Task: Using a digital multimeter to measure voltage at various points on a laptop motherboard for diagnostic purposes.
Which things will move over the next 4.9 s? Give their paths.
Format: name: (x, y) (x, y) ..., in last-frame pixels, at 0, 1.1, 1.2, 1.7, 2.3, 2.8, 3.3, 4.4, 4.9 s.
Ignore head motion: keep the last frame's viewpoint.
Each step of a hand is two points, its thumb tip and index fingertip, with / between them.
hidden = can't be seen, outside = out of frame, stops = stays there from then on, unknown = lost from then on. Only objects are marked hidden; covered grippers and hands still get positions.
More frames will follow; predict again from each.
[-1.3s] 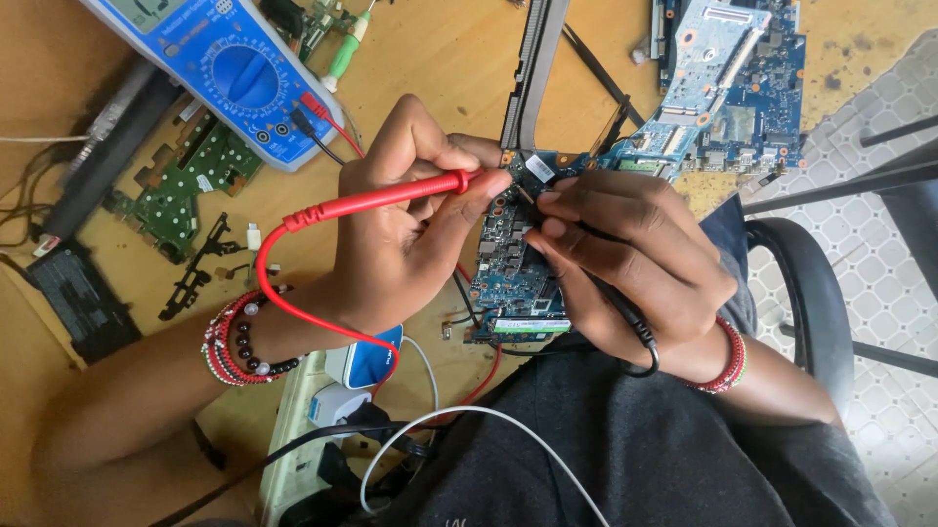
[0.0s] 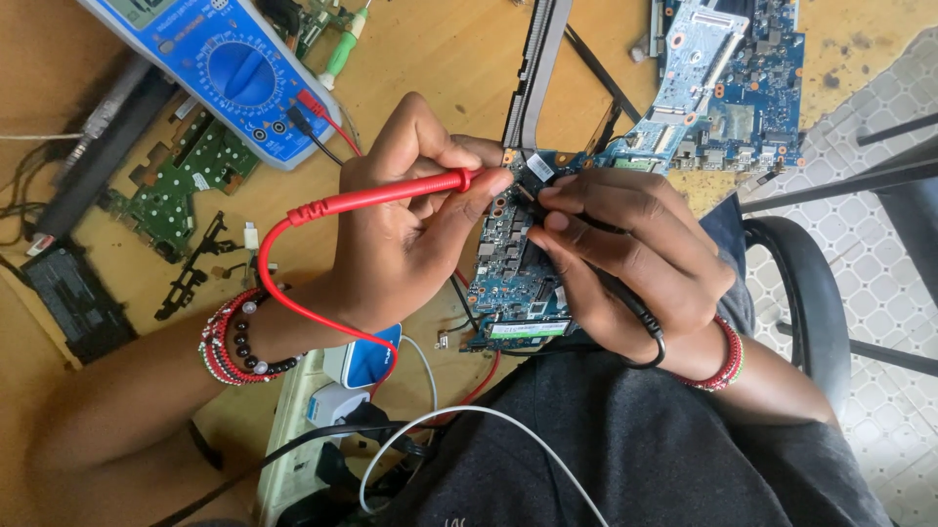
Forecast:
red multimeter probe: (387, 193) (388, 201) (388, 202) (393, 211) (396, 228) stops
black multimeter probe: (596, 272) (620, 254) (606, 262) (580, 270) (585, 277) (588, 282) (595, 287) (599, 285) (601, 280)
left hand: (500, 183)/(460, 175) (496, 182)/(450, 181) (497, 181)/(452, 181) (500, 191)/(454, 189) (507, 202)/(457, 197) stops
right hand: (533, 237)/(547, 227) (591, 246)/(599, 240) (583, 257)/(586, 240) (566, 267)/(558, 250) (573, 278)/(569, 255) (570, 275)/(570, 265) (574, 280)/(573, 267) (578, 274)/(580, 264) (581, 264)/(579, 261)

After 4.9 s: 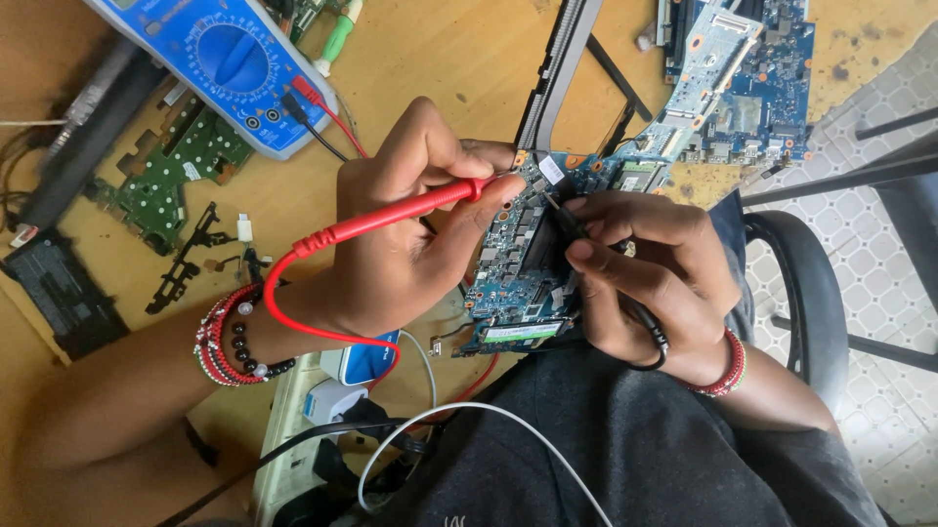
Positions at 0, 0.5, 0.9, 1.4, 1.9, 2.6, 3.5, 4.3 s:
red multimeter probe: (393, 214) (393, 213) (393, 212) (393, 211) (393, 210) (402, 197) (376, 84) (405, 97)
black multimeter probe: (608, 274) (611, 271) (612, 270) (612, 267) (614, 263) (601, 264) (661, 196) hidden
blue laptop motherboard with heat pipe: (548, 233) (548, 232) (549, 231) (549, 231) (549, 230) (544, 230) (533, 177) (512, 185)
left hand: (514, 186)/(464, 181) (512, 185)/(463, 181) (513, 185)/(463, 180) (513, 185)/(463, 180) (512, 185)/(463, 180) (511, 177)/(464, 175) (469, 98)/(428, 107) (469, 105)/(444, 115)
right hand: (588, 257)/(585, 254) (586, 266)/(583, 252) (588, 264)/(585, 251) (585, 261)/(583, 245) (583, 257)/(583, 244) (574, 251)/(562, 242) (635, 163)/(601, 140) unknown

